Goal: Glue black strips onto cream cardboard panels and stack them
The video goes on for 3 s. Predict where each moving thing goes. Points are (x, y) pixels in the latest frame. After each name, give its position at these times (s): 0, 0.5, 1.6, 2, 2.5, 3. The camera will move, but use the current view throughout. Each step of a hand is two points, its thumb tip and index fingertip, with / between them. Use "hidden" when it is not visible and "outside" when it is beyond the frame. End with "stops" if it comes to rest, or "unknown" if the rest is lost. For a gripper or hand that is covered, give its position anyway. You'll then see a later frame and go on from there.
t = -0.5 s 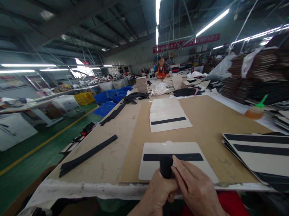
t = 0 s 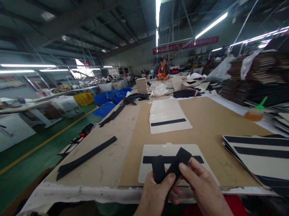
bunch of black strips: (159, 172) (121, 175) (128, 171) (127, 171) stops
black strip: (177, 168) (190, 155) (170, 149) (171, 146) (170, 148) (169, 148)
left hand: (176, 172)/(176, 178) (143, 171)/(152, 167) (146, 168)/(150, 158) (144, 169)/(151, 159) (143, 169)/(150, 158) (143, 167)/(149, 157)
right hand: (181, 164)/(178, 168) (169, 146)/(169, 146) (154, 148)/(152, 148) (187, 145)/(184, 143) (192, 145)/(193, 145) (192, 145)/(193, 145)

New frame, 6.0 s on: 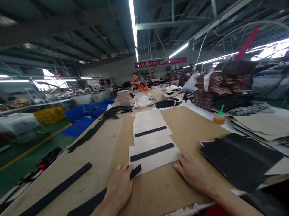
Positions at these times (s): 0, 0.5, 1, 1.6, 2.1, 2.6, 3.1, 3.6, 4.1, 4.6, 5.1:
bunch of black strips: (105, 194) outside (146, 214) (151, 213) outside outside outside outside outside outside outside
cream panel with black back: (154, 154) (162, 190) stops
black strip: hidden hidden hidden hidden (160, 207) (174, 162) (150, 170) (151, 170) (151, 167) (154, 169) (154, 169)
left hand: (128, 180)/(133, 167) outside outside outside (161, 211)/(166, 214) outside/(133, 202) (126, 215)/(133, 191) (128, 214)/(133, 191) (126, 213)/(133, 193) (124, 215)/(132, 190) outside/(131, 192)

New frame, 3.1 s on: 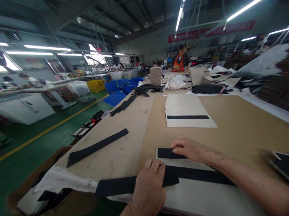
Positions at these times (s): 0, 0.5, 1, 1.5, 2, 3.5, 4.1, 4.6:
bunch of black strips: (135, 184) (136, 184) (135, 182) (134, 180) (134, 179) hidden hidden (171, 123)
cream panel with black back: (199, 181) (199, 181) (199, 181) (199, 181) (199, 181) (181, 161) (239, 166) outside
black strip: (192, 157) (193, 158) (189, 154) (186, 157) (185, 158) (171, 148) (227, 152) outside
right hand: (174, 152)/(172, 154) (174, 151)/(173, 154) (197, 157)/(190, 151) (219, 156)/(221, 157) (220, 155)/(222, 156) (227, 165)/(224, 148) unknown

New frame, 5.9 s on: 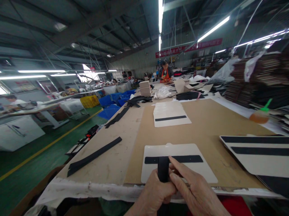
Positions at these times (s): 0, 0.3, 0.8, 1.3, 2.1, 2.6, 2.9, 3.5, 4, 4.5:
bunch of black strips: (163, 171) (167, 171) (159, 175) (125, 174) (129, 173) (129, 173) (127, 173) (127, 172) (126, 170) (127, 165)
black strip: hidden hidden (173, 170) (197, 142) (169, 149) (169, 146) (172, 148) (170, 148) (168, 148) (168, 148)
left hand: (180, 186)/(180, 182) (182, 185)/(178, 191) (175, 174)/(176, 180) (144, 169)/(153, 164) (147, 169)/(152, 158) (148, 170)/(152, 158) (146, 170)/(152, 158) (145, 169)/(151, 157) (148, 164)/(151, 150) (148, 158)/(150, 149)
right hand: (172, 175)/(167, 157) (177, 176)/(172, 162) (177, 172)/(171, 177) (177, 130)/(177, 133) (158, 146)/(155, 149) (167, 147)/(163, 143) (190, 143)/(190, 143) (191, 144)/(193, 145) (192, 146)/(185, 147) (197, 153)/(182, 145)

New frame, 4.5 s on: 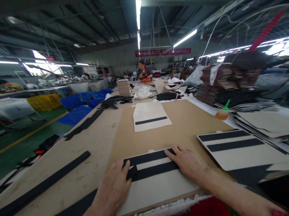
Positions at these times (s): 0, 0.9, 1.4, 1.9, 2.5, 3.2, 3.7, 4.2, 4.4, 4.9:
bunch of black strips: (95, 197) (111, 172) (117, 161) (120, 140) (107, 208) (146, 199) outside outside outside outside
cream panel with black back: (156, 177) (172, 140) (239, 153) (198, 146) stops
cream panel with black back: (152, 122) (152, 122) (152, 122) (151, 122) (153, 180) stops
black strip: hidden hidden hidden hidden hidden hidden hidden (169, 156) (155, 160) (148, 159)
right hand: (179, 158)/(165, 152) (184, 154)/(178, 152) (244, 146)/(257, 140) (164, 123)/(166, 124) (190, 193)/(182, 173) (158, 199)/(148, 177) unknown

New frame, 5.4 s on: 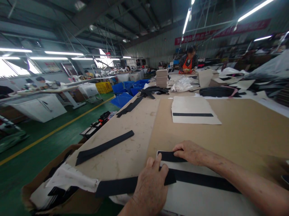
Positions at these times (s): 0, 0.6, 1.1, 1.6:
left hand: (162, 184)/(166, 169) (160, 180)/(165, 167) (161, 178)/(163, 164) (163, 173)/(166, 156)
right hand: (175, 154)/(173, 158) (219, 160)/(217, 158) (220, 161)/(219, 158) (223, 162)/(208, 157)

